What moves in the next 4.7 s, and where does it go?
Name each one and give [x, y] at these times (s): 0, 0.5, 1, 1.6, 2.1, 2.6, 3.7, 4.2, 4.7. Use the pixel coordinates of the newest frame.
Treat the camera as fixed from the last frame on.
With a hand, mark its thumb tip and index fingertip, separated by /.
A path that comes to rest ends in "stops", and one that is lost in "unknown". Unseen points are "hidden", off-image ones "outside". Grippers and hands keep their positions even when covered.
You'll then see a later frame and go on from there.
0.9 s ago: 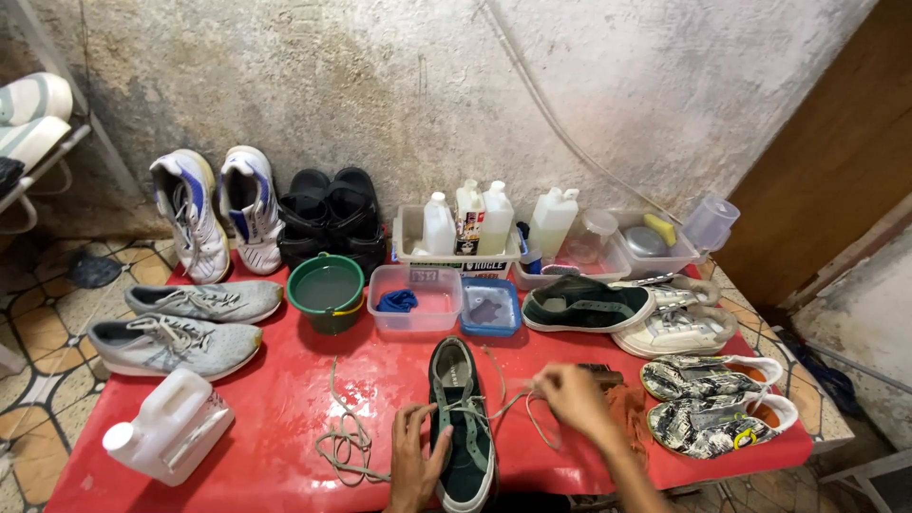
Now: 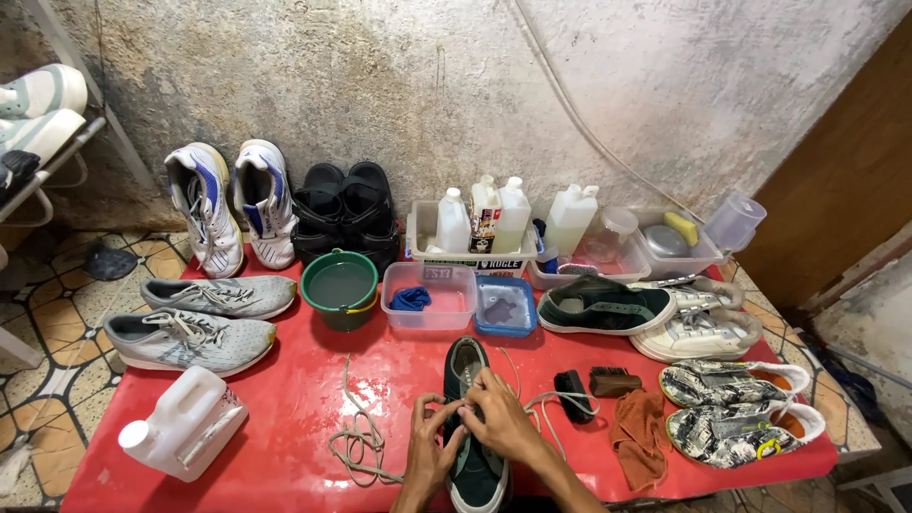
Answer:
grey shoelace: [536, 403] [536, 402] [549, 400] [548, 409] [477, 396] [488, 409] [475, 414] [432, 407] [421, 415]
left hand: [465, 425]/[465, 401] [460, 424]/[462, 403] [467, 424]/[466, 399] [467, 421]/[464, 400] [466, 413]/[464, 411] [445, 409]/[439, 418] [450, 419]/[453, 409] [355, 415]/[370, 396] [412, 422]/[418, 409]
right hand: [460, 406]/[475, 413] [459, 412]/[465, 406] [470, 412]/[486, 417] [461, 420]/[476, 427] [473, 392]/[472, 390] [452, 425]/[465, 434] [457, 430]/[463, 423] stops

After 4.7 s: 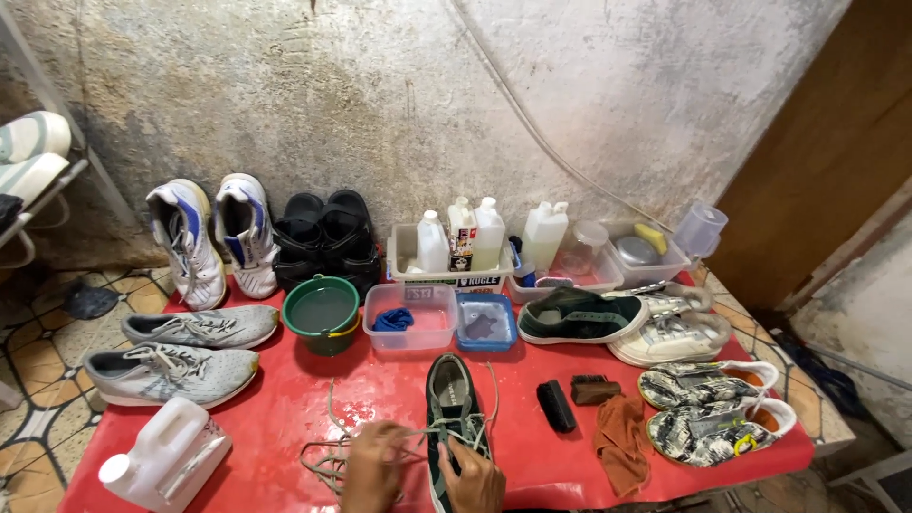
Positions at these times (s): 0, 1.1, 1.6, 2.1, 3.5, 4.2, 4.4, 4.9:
dark green sneaker with white sole: [456, 433] [455, 431] [457, 430] [458, 429] [456, 439] [442, 439] stops
grey shoelace: [409, 435] [375, 439] [363, 441] [360, 456] [451, 423] [450, 418] [453, 419] [513, 414]
left hand: [400, 442]/[406, 428] [314, 441]/[308, 417] [440, 434]/[437, 434] [305, 439]/[305, 434] [434, 439]/[427, 419] [432, 435]/[425, 410] [427, 436]/[417, 410] [424, 439]/[416, 414]
right hand: [442, 447]/[449, 437] [441, 449]/[449, 440] [444, 448]/[448, 440] [443, 449]/[450, 440] [491, 418]/[492, 420] [473, 412]/[470, 402] [462, 416]/[464, 422] [570, 380]/[573, 367]

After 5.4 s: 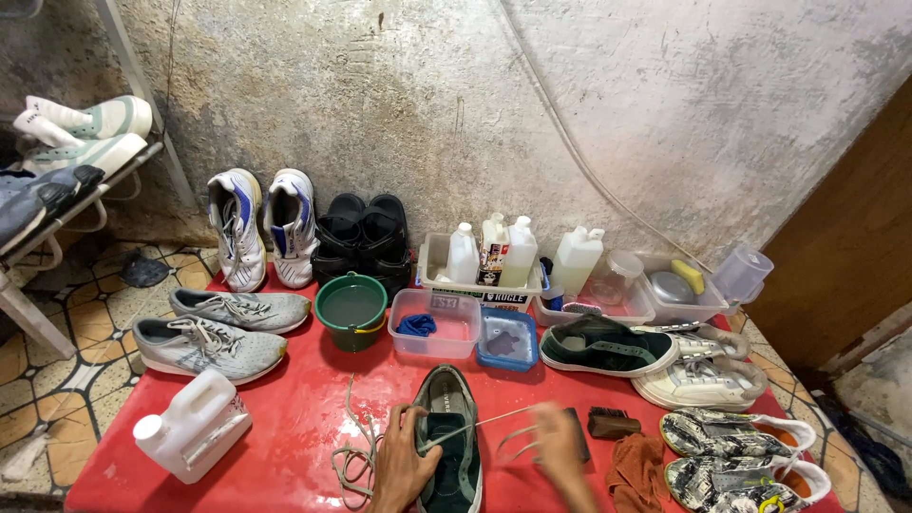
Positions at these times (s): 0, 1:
grey shoelace: [512, 416] [852, 401]
left hand: [434, 448]/[427, 417] [452, 433]/[435, 394]
right hand: [539, 412]/[530, 418] [890, 376]/[884, 379]

